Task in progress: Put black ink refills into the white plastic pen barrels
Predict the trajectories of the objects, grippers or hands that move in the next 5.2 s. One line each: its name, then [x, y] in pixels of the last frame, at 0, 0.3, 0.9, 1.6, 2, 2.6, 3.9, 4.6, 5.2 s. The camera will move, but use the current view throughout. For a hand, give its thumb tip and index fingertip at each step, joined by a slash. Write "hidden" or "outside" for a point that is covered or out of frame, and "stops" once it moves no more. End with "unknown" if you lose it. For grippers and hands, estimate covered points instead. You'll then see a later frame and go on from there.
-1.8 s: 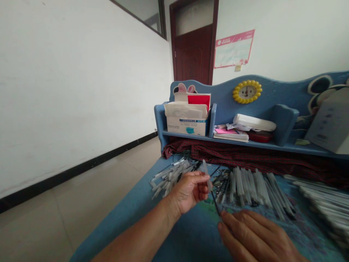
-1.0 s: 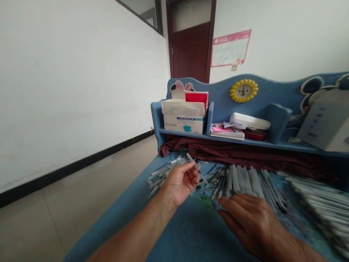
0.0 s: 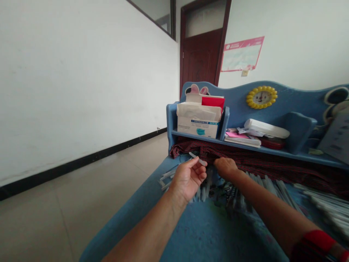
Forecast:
translucent white pen barrel: [198, 159] [201, 161] [230, 184] [234, 192] [245, 200] [244, 200] [244, 208] [246, 200] [245, 199]
small white pen end plug: hidden hidden hidden [254, 186] [262, 185] [266, 189] [263, 197] [274, 191] [273, 190]
left hand: [198, 159]/[201, 162] [204, 162]/[205, 164] [235, 184]/[232, 185] [238, 195]/[238, 194] [244, 203]/[253, 208] [241, 202]/[252, 209] [247, 207]/[249, 216] [244, 200]/[247, 208] [242, 200]/[246, 207]
right hand: [212, 161]/[212, 160] [223, 177]/[224, 179] [244, 211]/[252, 210] [259, 192]/[260, 192] [269, 185]/[265, 185] [272, 188]/[266, 187] [269, 196]/[265, 197] [276, 180]/[263, 187] [272, 183]/[261, 196]

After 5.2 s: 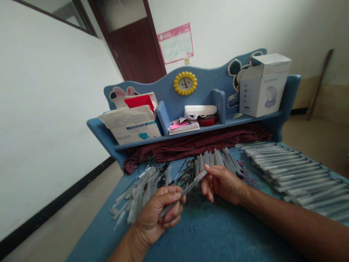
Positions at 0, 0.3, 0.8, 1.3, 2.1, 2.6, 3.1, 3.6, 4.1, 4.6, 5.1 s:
translucent white pen barrel: [183, 194] [162, 176] [143, 176] [142, 176] [161, 179] [160, 180] [161, 179] [160, 177] stops
small white pen end plug: [205, 172] [174, 153] [140, 161] [136, 163] [147, 165] [146, 167] [146, 165] [144, 163] [141, 165] stops
left hand: [181, 197]/[184, 202] [162, 179]/[166, 182] [144, 174]/[145, 175] [143, 174]/[145, 176] [167, 181]/[168, 184] [167, 181]/[167, 184] [168, 182]/[169, 184] [169, 181]/[170, 183] [170, 181]/[169, 183] stops
right hand: [205, 165]/[199, 182] [204, 166]/[197, 180] [184, 199]/[186, 206] [172, 193]/[173, 195] [176, 201]/[178, 203] [175, 201]/[178, 204] [178, 198]/[179, 202] [178, 198]/[180, 203] [175, 195]/[180, 200] [177, 191]/[183, 203] [179, 187]/[184, 197]

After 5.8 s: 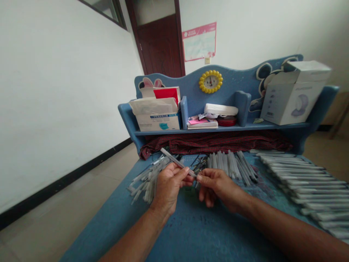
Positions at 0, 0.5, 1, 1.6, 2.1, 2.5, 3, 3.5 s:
small white pen end plug: [162, 149] [163, 150] [164, 149] [164, 149] [163, 148] [165, 146] [163, 145] [166, 141]

